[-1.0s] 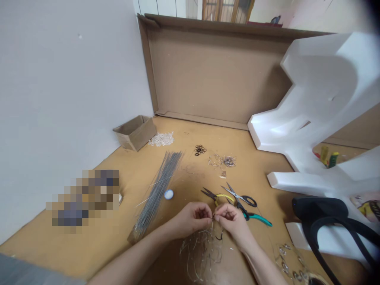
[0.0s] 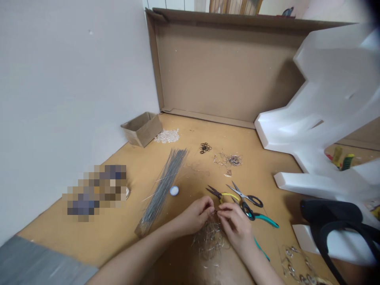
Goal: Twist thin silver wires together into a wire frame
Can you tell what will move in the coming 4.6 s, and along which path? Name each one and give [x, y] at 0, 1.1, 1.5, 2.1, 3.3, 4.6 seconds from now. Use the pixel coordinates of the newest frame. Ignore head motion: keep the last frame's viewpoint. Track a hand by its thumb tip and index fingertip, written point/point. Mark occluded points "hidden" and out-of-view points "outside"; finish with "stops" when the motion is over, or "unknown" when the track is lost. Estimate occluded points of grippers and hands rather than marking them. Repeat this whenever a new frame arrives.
twisted silver wire frame: [210, 239] [207, 240] [226, 244] [221, 247] [215, 236] [217, 237]
left hand: [213, 207]/[211, 211] [216, 206]/[211, 209] [223, 216]/[218, 217] [223, 215]/[221, 216] [213, 201]/[210, 200] [220, 212]/[218, 215]
right hand: [223, 216]/[218, 216] [234, 217]/[236, 220] [222, 217]/[224, 219] [219, 222]/[220, 218] [221, 212]/[220, 218] [220, 212]/[220, 214]

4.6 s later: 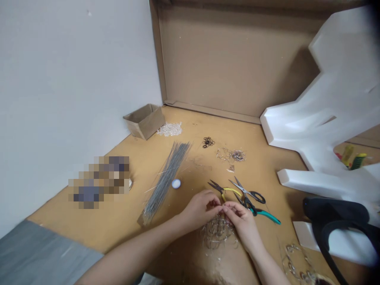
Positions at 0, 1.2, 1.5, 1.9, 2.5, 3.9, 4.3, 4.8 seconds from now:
left hand: [222, 207]/[220, 209] [223, 207]/[220, 212] [223, 206]/[220, 211] [224, 210]/[220, 213] [224, 210]/[222, 214] [224, 209]/[221, 209] [227, 214]/[226, 211] [228, 214]/[225, 214]
right hand: [222, 206]/[222, 208] [225, 208]/[227, 213] [224, 209]/[226, 214] [225, 211]/[227, 215] [227, 212]/[230, 214] [230, 208]/[233, 209] stops

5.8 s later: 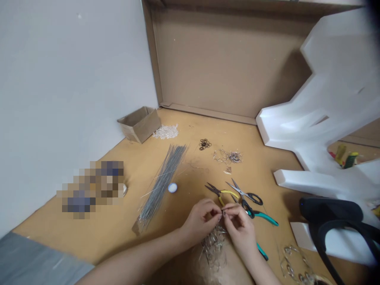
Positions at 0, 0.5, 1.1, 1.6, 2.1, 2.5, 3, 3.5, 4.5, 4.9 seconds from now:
twisted silver wire frame: [214, 243] [213, 241] [219, 224] [215, 236] [223, 218] [225, 215] [215, 222] [217, 226] [225, 224] [218, 227]
left hand: [221, 214]/[221, 218] [223, 212]/[221, 215] [214, 198]/[209, 203] [221, 209]/[218, 213] [212, 196]/[214, 194] [214, 200]/[215, 198] [213, 199]/[213, 198] [217, 204]/[218, 202] [213, 205]/[215, 204] [218, 213]/[218, 208]
right hand: [225, 214]/[225, 217] [226, 216]/[225, 219] [238, 208]/[241, 210] [221, 214]/[222, 213] [239, 206]/[239, 206] [242, 205]/[242, 207] [232, 209]/[228, 211] [222, 218]/[219, 217] [231, 212]/[228, 210] [222, 222]/[221, 222]

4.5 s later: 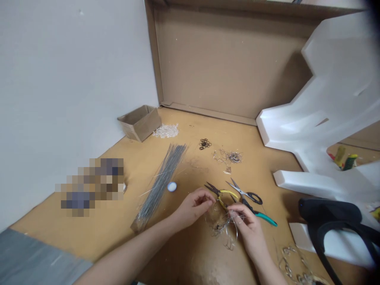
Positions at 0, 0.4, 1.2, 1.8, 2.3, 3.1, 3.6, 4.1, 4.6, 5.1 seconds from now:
twisted silver wire frame: [224, 224] [217, 227] [217, 229] [221, 226] [215, 227] [217, 227] [219, 223] [218, 224] [215, 226] [214, 228]
left hand: [212, 205]/[214, 204] [217, 213]/[218, 208] [221, 224]/[214, 216] [213, 203]/[212, 194] [212, 199]/[211, 195] [215, 205]/[217, 203] [217, 212]/[219, 201] [214, 204]/[214, 200] [214, 203]/[213, 205] [215, 203]/[212, 204]
right hand: [231, 211]/[228, 210] [222, 222]/[220, 222] [226, 223]/[222, 221] [235, 217]/[231, 213] [226, 217]/[224, 211] [227, 222]/[219, 206] [231, 211]/[224, 207] [232, 212]/[228, 204] [226, 212]/[223, 207] [229, 211]/[224, 207]

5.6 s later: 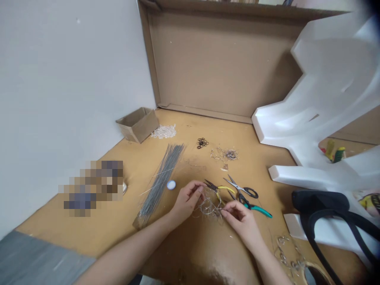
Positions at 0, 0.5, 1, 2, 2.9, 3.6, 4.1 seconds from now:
twisted silver wire frame: [211, 206] [218, 204] [216, 204] [215, 214] [210, 241] [215, 221] [218, 221]
left hand: [203, 188]/[206, 188] [206, 196]/[211, 191] [210, 202]/[211, 192] [214, 203]/[212, 203] [218, 215]/[209, 216] [213, 215]/[217, 200] [211, 211]/[218, 201]
right hand: [222, 209]/[225, 212] [230, 208]/[232, 212] [229, 213]/[227, 208] [229, 210]/[226, 208] [213, 219]/[215, 215] [225, 205]/[223, 204] [227, 204]/[225, 202]

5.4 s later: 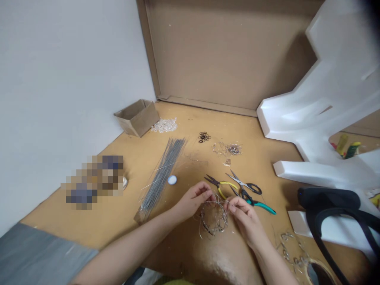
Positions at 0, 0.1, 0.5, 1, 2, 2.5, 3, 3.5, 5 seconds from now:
twisted silver wire frame: [214, 216] [215, 218] [211, 216] [213, 223] [221, 196] [221, 203] [220, 200] [231, 176] [230, 181]
left hand: [213, 191]/[211, 196] [213, 192]/[211, 196] [214, 195]/[210, 197] [216, 197]/[215, 198] [212, 197]/[214, 185] [218, 205]/[220, 196] [215, 200]/[216, 187] [225, 190]/[223, 186] [231, 169]/[228, 176]
right hand: [230, 205]/[229, 210] [230, 205]/[231, 208] [226, 209]/[226, 205] [233, 204]/[233, 200] [241, 195]/[242, 193] [236, 198]/[237, 198] [238, 197]/[239, 195] [246, 176]/[248, 174] [239, 181]/[242, 176]

